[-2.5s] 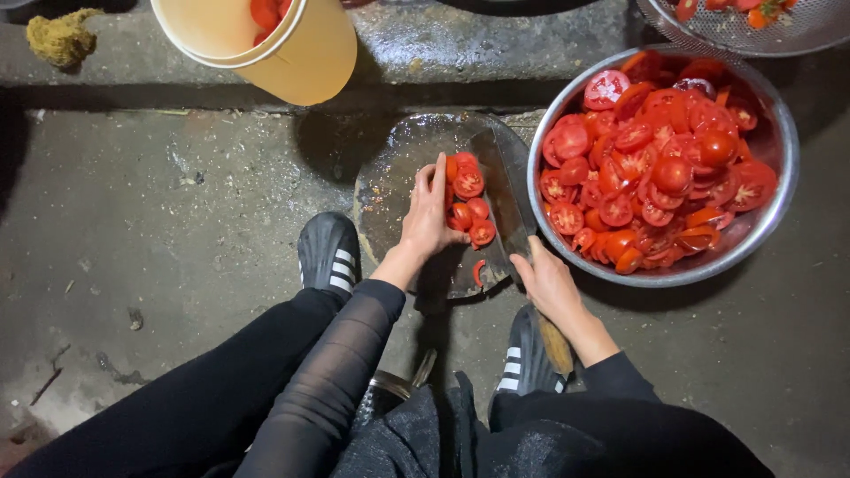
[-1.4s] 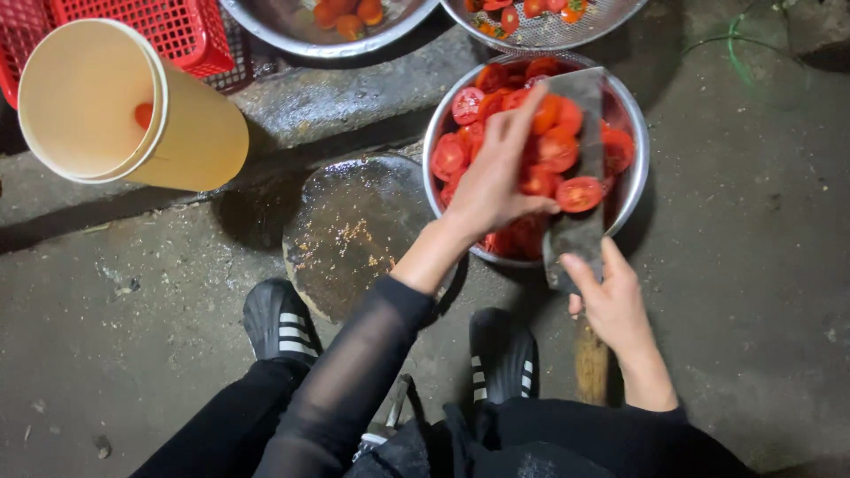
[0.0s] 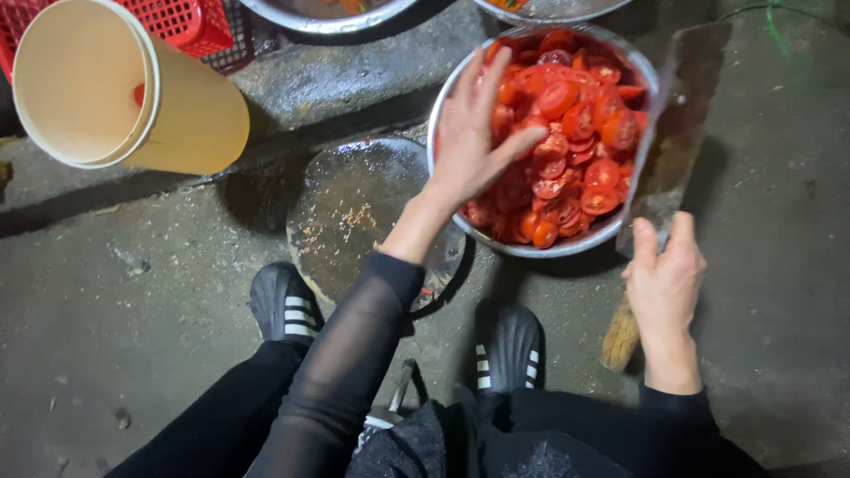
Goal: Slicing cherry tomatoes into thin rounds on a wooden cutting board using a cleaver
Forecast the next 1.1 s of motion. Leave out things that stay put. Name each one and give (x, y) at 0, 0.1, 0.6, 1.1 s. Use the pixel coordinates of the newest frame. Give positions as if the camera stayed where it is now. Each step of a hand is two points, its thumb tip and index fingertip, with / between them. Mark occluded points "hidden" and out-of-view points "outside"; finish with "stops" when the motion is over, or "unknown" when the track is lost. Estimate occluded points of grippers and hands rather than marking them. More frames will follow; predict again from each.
cleaver with wooden handle: (671, 153) (694, 149) (668, 154) (682, 164)
left hand: (542, 133)/(502, 54) (476, 162)/(439, 105) (426, 294)/(408, 261) (413, 281)/(409, 261)
right hand: (644, 220)/(654, 236) (655, 220)/(664, 239) (628, 226)/(640, 251) (636, 231)/(658, 268)

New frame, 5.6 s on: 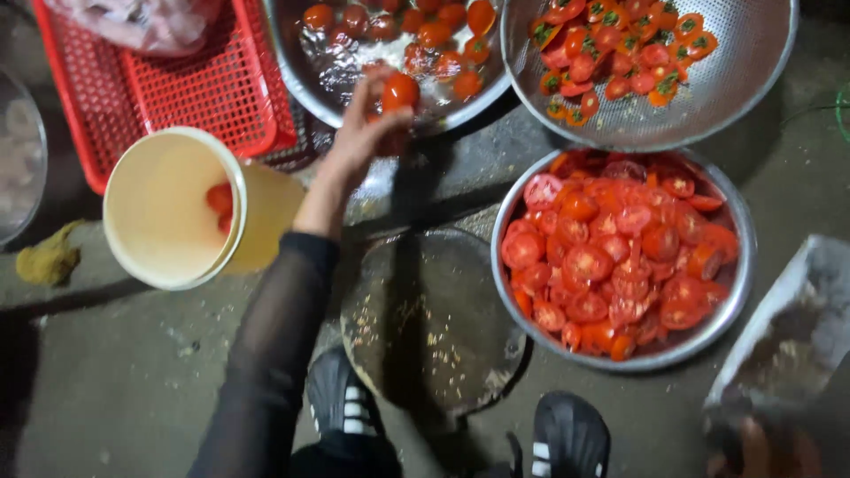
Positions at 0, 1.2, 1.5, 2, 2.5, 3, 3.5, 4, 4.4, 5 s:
cleaver with wooden handle: (794, 339) (486, 379) (435, 341) (464, 341) (475, 353) (467, 365) (467, 364) (422, 329) (440, 332) (472, 324)
oval red tomato: (400, 93) (425, 373) (430, 371) (439, 366) stops
small red tomato: hidden hidden hidden (401, 364) (408, 335) (411, 334) (409, 336) (408, 342) (418, 339) (421, 351)
left hand: (410, 117)/(393, 77) (443, 363)/(427, 344) (445, 364)/(431, 344) (401, 326)/(398, 319) (416, 339)/(397, 322) (419, 333)/(405, 319) (414, 335)/(401, 326) (422, 333)/(404, 327) (423, 322)/(406, 304) (426, 302)/(425, 297)
right hand: (745, 454)/(757, 433) (555, 426)/(537, 410) (495, 374)/(481, 365) (512, 381)/(506, 366) (522, 402)/(516, 388) (527, 409)/(514, 395) (530, 407)/(518, 393) (473, 360)/(466, 352) (499, 375)/(487, 360) (515, 383)/(511, 369)

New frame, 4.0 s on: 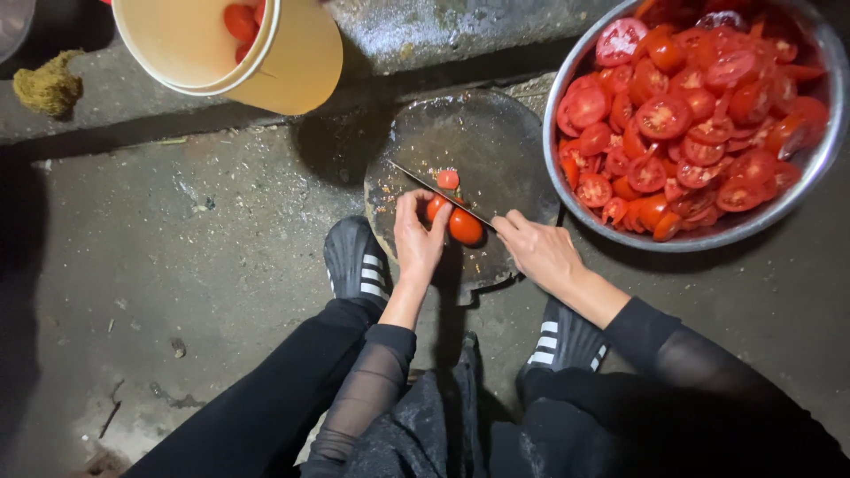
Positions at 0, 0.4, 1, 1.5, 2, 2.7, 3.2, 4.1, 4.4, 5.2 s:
cleaver with wooden handle: (452, 200) (474, 200) (512, 192) (633, 175) (572, 183) (505, 226) (519, 228) (509, 246) (458, 202) (492, 240)
small red tomato: (437, 208) (448, 208) (455, 213) (463, 218) (463, 218) (452, 204) (448, 205) (450, 205) (451, 203) (447, 215)
tomato stem-end trimmings: (448, 179) (448, 179) (462, 177) (534, 84) hidden hidden hidden hidden hidden hidden
left hand: (449, 208)/(431, 199) (450, 198)/(436, 176) (457, 176)/(457, 171) (512, 58)/(539, 47) (464, 158)/(445, 142) (485, 238)/(451, 216) (476, 236)/(470, 216) (480, 240)/(457, 216) (481, 238)/(460, 218) (479, 244)/(453, 222)
right hand: (501, 237)/(495, 229) (531, 249)/(520, 234) (549, 255)/(546, 242) (624, 258)/(628, 251) (593, 257)/(603, 244) (562, 274)/(556, 262) (570, 271)/(565, 257) (572, 290)/(558, 279) (513, 239)/(508, 239) (546, 281)/(536, 274)

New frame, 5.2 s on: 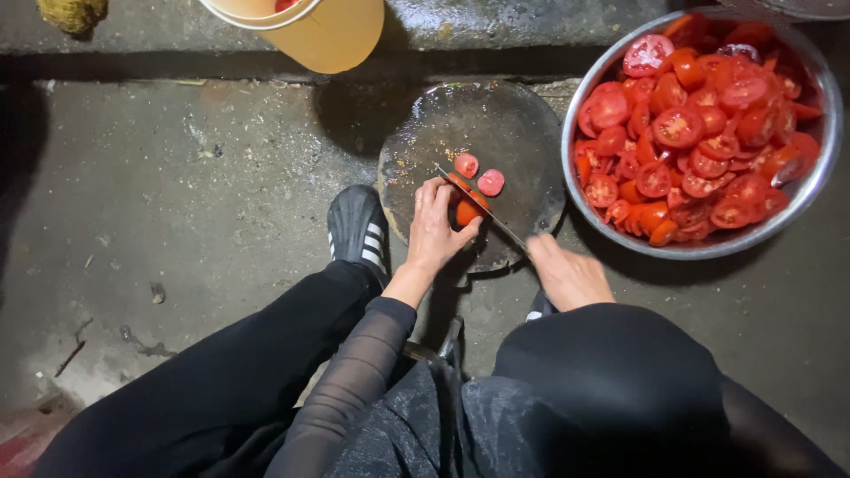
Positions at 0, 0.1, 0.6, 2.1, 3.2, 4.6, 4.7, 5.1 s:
cleaver with wooden handle: (491, 216) (460, 183) (494, 227) (454, 184) (468, 191) (487, 220) (471, 203) (459, 187)
left hand: (477, 222)/(456, 197) (478, 222)/(457, 198) (473, 223)/(449, 205) (473, 226)/(458, 206) stops
right hand: (536, 261)/(528, 254) (511, 230)/(506, 230) (538, 290)/(539, 276) (498, 225)/(499, 222) (512, 243)/(516, 234) (525, 269)/(530, 262) (508, 252)/(512, 245) (496, 240)/(503, 230)

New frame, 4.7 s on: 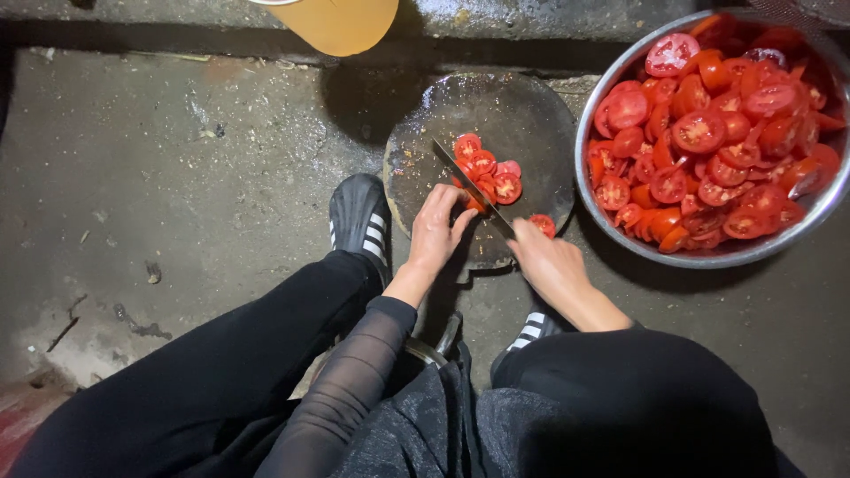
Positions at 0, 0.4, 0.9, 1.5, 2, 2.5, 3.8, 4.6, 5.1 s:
cleaver with wooden handle: (475, 193) (465, 175) (452, 180) (547, 177) (551, 189) (517, 193) outside hidden hidden
small pile of tomato slices: (487, 171) (487, 171) (487, 171) (487, 171) (487, 171) (480, 168) outside outside outside
single tomato slice: hidden hidden hidden hidden hidden hidden (427, 274) (450, 261) (460, 256)
left hand: (476, 212)/(467, 202) (471, 211)/(466, 195) (459, 216)/(458, 203) (543, 243)/(549, 217) (484, 192)/(487, 176) (479, 213)/(446, 127) outside (488, 224)/(484, 201) (494, 237)/(489, 216)
right hand: (510, 244)/(515, 237) (499, 231)/(506, 221) (489, 232)/(493, 223) (570, 245)/(582, 242) (559, 244)/(575, 230) (532, 236)/(548, 214) (401, 26)/outside unknown

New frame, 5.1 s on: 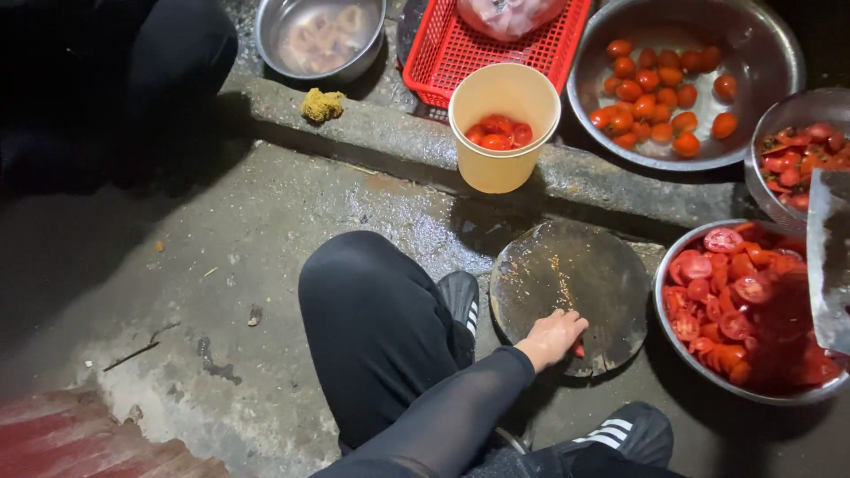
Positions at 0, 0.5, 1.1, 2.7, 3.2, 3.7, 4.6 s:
cleaver with wooden handle: hidden outside outside hidden hidden hidden (745, 345)
single tomato slice: (578, 348) (585, 221) hidden hidden hidden hidden hidden
whole red tomato: hidden hidden hidden hidden (661, 118) (584, 278) (558, 283)
left hand: (583, 350)/(579, 331) (578, 227)/(571, 224) (593, 205)/(593, 187) (603, 108)/(613, 101) (662, 137)/(655, 107) (599, 289)/(580, 270) (561, 292)/(565, 270)

